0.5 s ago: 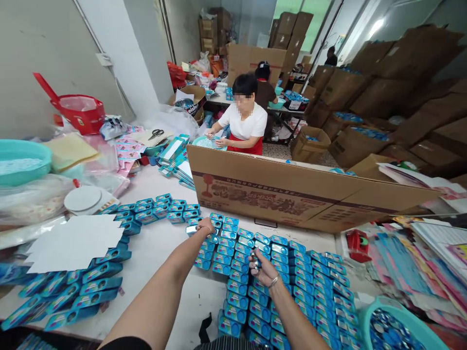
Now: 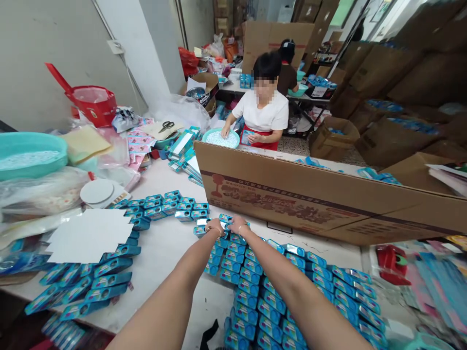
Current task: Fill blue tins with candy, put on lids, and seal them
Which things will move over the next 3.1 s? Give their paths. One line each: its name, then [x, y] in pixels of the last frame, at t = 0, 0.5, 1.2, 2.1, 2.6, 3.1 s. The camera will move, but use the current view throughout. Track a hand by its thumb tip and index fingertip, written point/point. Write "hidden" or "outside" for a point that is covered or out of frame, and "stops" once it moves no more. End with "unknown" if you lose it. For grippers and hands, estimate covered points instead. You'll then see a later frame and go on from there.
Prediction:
left hand: [226, 231]/[221, 227] [225, 234]/[222, 229] [218, 243]/[218, 240] [203, 237]/[198, 229] [200, 228]/[199, 220] [202, 230]/[197, 220]
right hand: [228, 229]/[229, 224] [227, 221]/[230, 223] [232, 221]/[230, 220] [227, 217]/[228, 216] [211, 224]/[209, 214] [210, 224]/[208, 220]

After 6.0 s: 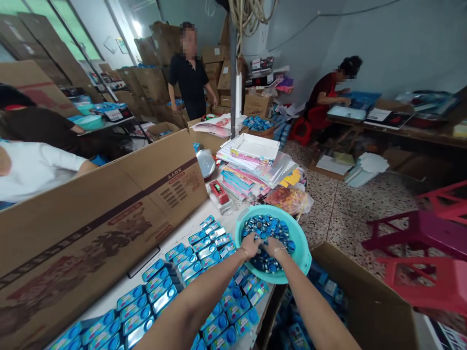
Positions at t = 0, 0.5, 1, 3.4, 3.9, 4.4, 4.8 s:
handful of blue lids: [269, 241] [272, 247] [277, 256] hidden hidden hidden hidden
handful of blue lids: [256, 240] [196, 325] outside hidden hidden hidden hidden

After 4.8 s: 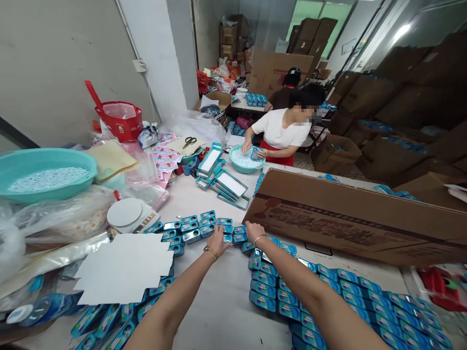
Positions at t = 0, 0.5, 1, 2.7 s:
left hand: [229, 243]/[225, 228] [222, 241]/[227, 231] [227, 248]/[229, 233] [212, 296]/[204, 281]

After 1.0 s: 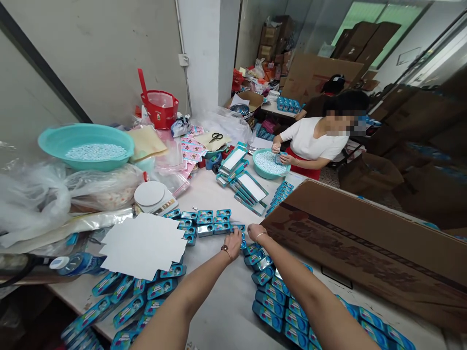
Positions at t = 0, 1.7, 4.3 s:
blue candy tin: hidden [218, 289] [236, 335]
left hand: [238, 249]/[242, 234] [218, 294]/[211, 275] [140, 260]/[121, 261]
right hand: [246, 231]/[247, 226] [263, 285]/[261, 294] [261, 346]/outside

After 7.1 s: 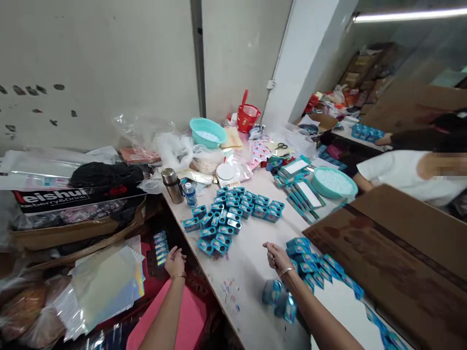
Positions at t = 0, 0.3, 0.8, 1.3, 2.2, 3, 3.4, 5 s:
bunch of open blue tins: [217, 226] [217, 226] [216, 229] [222, 230] [239, 242] [240, 251] stops
smaller bunch of open blue tins: [259, 205] [259, 205] [259, 205] [259, 205] [259, 205] [261, 212] [257, 227] [260, 227]
right hand: [265, 240]/[265, 246] [247, 191]/[243, 190] [222, 193]/[219, 195] [224, 201]/[221, 205] [227, 217]/[224, 222] [268, 208]/[264, 208] [267, 222]/[262, 219] unknown

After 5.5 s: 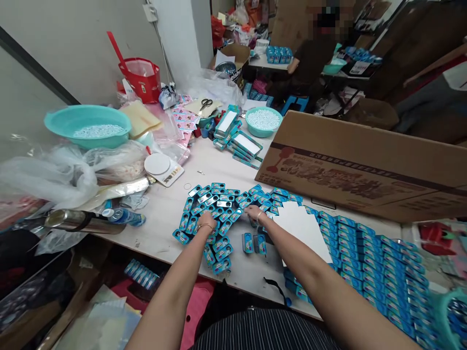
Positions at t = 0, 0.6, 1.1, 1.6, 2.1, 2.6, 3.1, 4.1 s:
left hand: [217, 224]/[213, 221] [217, 225]/[211, 221] [200, 220]/[201, 218] [206, 232]/[202, 230] [204, 231]/[200, 229] [204, 230]/[200, 230] [205, 231]/[201, 231] [256, 273]/[257, 270]
right hand: [242, 211]/[244, 214] [226, 226]/[227, 219] [226, 225]/[229, 222] unknown

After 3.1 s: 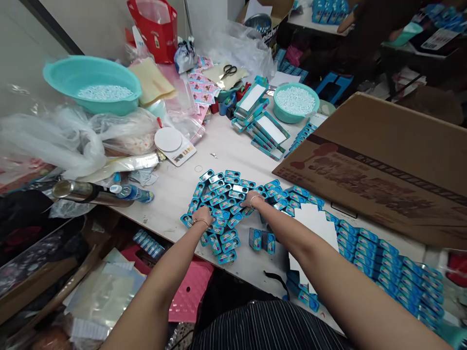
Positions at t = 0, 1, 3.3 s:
left hand: [213, 220]/[209, 220] [262, 272]/[262, 268] unknown
right hand: [240, 206]/[246, 208] [341, 304]/[342, 324] unknown

